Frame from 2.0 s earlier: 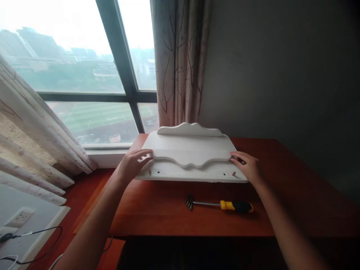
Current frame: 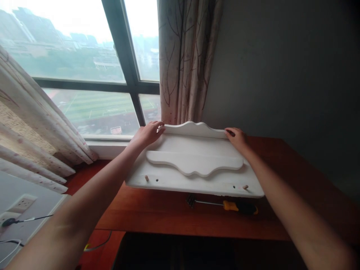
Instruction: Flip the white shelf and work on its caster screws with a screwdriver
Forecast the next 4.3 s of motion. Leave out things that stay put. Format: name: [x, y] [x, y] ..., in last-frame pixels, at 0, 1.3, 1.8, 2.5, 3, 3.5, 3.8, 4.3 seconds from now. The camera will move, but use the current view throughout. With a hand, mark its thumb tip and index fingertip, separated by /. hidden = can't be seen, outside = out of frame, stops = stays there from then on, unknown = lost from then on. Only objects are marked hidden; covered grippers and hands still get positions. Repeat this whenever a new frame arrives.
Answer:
white scalloped trim piece: [195, 130] [195, 130] [195, 130] [195, 132] [196, 128] [196, 130] [196, 129] [195, 137]
right hand: [226, 132]/[224, 131] [225, 133]/[227, 131] [225, 133]/[226, 132] [224, 136]/[226, 131] [227, 134]/[229, 129] [226, 135]/[228, 131] [226, 133]/[227, 130] [227, 142]/[227, 138]

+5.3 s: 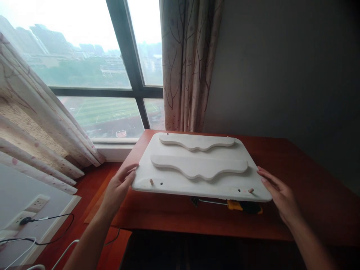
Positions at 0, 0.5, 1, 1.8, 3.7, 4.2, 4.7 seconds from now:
white shelf board: [199, 162] [196, 153] [194, 150] [180, 146] [167, 139] stops
left hand: [138, 171]/[139, 166] [140, 161]/[141, 156] [140, 156]/[141, 153] [123, 154]/[126, 148] unknown
right hand: [263, 179]/[257, 172] [254, 166]/[247, 161] [250, 163]/[243, 158] [232, 156]/[227, 151] [213, 148]/[210, 141] [219, 165]/[218, 156] [238, 211]/[230, 204]

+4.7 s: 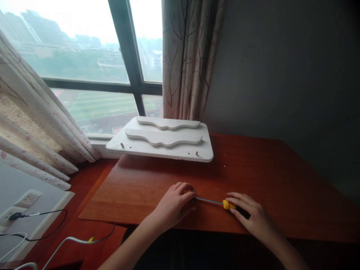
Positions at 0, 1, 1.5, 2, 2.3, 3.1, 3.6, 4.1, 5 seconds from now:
yellow and black screwdriver: [227, 204] [230, 205] [229, 206] [226, 205] [220, 199] [166, 174] [162, 172] stops
bunch of dark screws: hidden hidden [193, 198] [192, 199] hidden hidden [135, 171] stops
left hand: [193, 207]/[197, 198] [193, 203]/[197, 198] [190, 202]/[197, 193] [192, 202]/[196, 198] [188, 198]/[192, 195] [140, 176]/[141, 173] [139, 174]/[139, 167] [196, 193]/[192, 206] [194, 193]/[191, 203]
right hand: [232, 208]/[225, 201] [236, 209]/[229, 203] [235, 210]/[227, 204] [232, 207]/[224, 203] [225, 200]/[218, 197] [167, 176]/[165, 175] [170, 174]/[167, 170] [198, 187]/[202, 202] [195, 189]/[198, 203]

